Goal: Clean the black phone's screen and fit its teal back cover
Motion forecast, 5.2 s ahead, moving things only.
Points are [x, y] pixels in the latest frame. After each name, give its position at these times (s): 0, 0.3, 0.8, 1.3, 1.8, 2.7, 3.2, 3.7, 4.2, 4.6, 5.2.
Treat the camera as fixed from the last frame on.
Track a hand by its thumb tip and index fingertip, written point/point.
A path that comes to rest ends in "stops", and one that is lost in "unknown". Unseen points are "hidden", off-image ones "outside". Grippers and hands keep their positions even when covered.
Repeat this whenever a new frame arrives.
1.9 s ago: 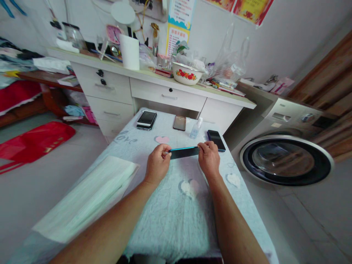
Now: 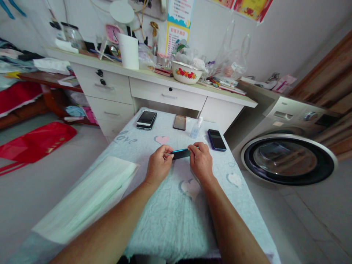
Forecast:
black phone with teal edge: [184, 153] [182, 154] [195, 150] [197, 151] [180, 154] [180, 155] [184, 153] [183, 154] [197, 150] [182, 153] [185, 153]
right hand: [192, 150]/[187, 149] [187, 151]/[182, 149] [178, 155]/[173, 153] [175, 156]/[171, 154] [181, 153]/[176, 152] [183, 153]/[179, 151] [191, 150]/[186, 149] [187, 151]/[181, 149] [178, 153]/[173, 152] [186, 151]/[181, 149] [193, 148]/[188, 147]

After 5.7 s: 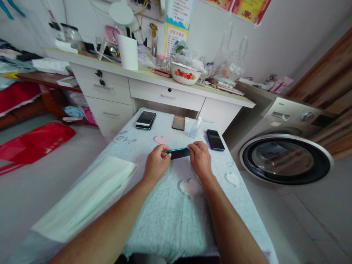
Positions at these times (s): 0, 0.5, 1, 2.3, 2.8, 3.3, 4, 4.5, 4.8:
right hand: [191, 148]/[186, 147] [185, 150]/[179, 149] [193, 148]/[188, 147] [203, 144]/[200, 144] [201, 147]/[198, 147] unknown

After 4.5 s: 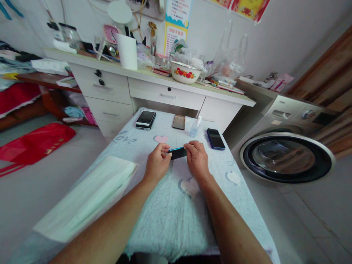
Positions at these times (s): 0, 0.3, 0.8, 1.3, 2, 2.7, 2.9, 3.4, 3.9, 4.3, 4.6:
black phone with teal edge: [182, 153] [177, 153] [195, 149] [196, 149] [196, 149] [178, 154] [180, 153] [184, 152] stops
right hand: [188, 148]/[183, 147] [182, 151]/[177, 149] [176, 154]/[171, 151] [174, 155]/[167, 152] [175, 154]/[170, 151] [182, 152]/[176, 150] [184, 151]/[178, 149] [190, 149]/[184, 147] [197, 146]/[191, 144] [202, 144]/[197, 143] [203, 143]/[199, 142]

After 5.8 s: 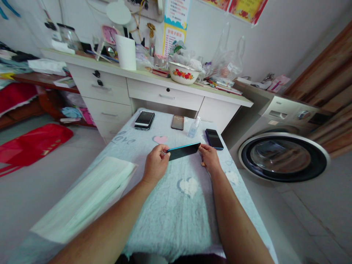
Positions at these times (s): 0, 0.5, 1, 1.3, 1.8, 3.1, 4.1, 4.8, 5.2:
left hand: [168, 154]/[169, 152] [168, 154]/[169, 151] [168, 154]/[169, 151] [168, 154]/[168, 151] [169, 154]/[169, 152] [169, 159]/[173, 158] [179, 148]/[181, 144] stops
right hand: [198, 146]/[196, 145] [199, 146]/[197, 145] [198, 147]/[196, 147] [200, 146]/[198, 146] [206, 141]/[204, 140] [199, 140]/[192, 136] [192, 146]/[184, 140] [195, 146]/[187, 138] [200, 145]/[192, 138]

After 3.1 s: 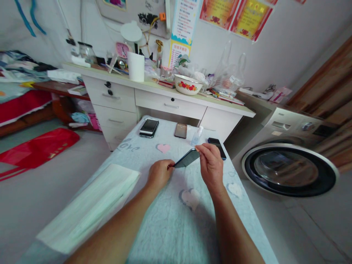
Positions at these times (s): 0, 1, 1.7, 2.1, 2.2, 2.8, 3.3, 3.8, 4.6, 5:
left hand: [171, 169]/[175, 167] [182, 159]/[184, 155] [183, 157]/[184, 156] [183, 158]/[184, 156] stops
right hand: [202, 152]/[195, 147] [195, 157]/[187, 151] [198, 157]/[190, 150] [203, 157]/[196, 149] [200, 158]/[193, 150] [196, 160]/[188, 151] [203, 158]/[197, 150] [192, 163]/[186, 153] [199, 160]/[193, 151] [198, 161]/[191, 152]

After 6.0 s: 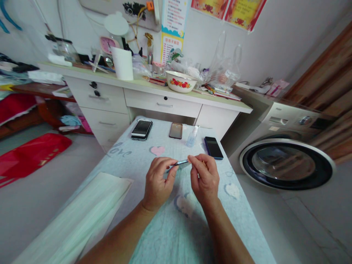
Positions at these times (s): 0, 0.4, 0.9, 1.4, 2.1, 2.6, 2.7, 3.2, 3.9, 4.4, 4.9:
black phone with teal edge: [182, 165] [180, 166] [181, 165] [182, 164] [179, 163] [180, 163] [179, 163] [180, 163] [176, 162] [175, 162] [178, 161]
left hand: [175, 167]/[176, 164] [175, 167]/[177, 164] [174, 167]/[175, 164] [172, 165]/[172, 161] [169, 164]/[169, 160] [169, 164]/[169, 160] [169, 164]/[169, 160] [169, 164]/[169, 161] [166, 162]/[166, 158] stops
right hand: [195, 167]/[188, 157] [191, 168]/[184, 158] [193, 167]/[186, 157] [198, 162]/[193, 155] [194, 161]/[190, 157] [193, 161]/[189, 157] [192, 162]/[188, 158] [194, 161]/[190, 156] [187, 164]/[184, 161] [185, 164]/[182, 161] [192, 163]/[187, 162]

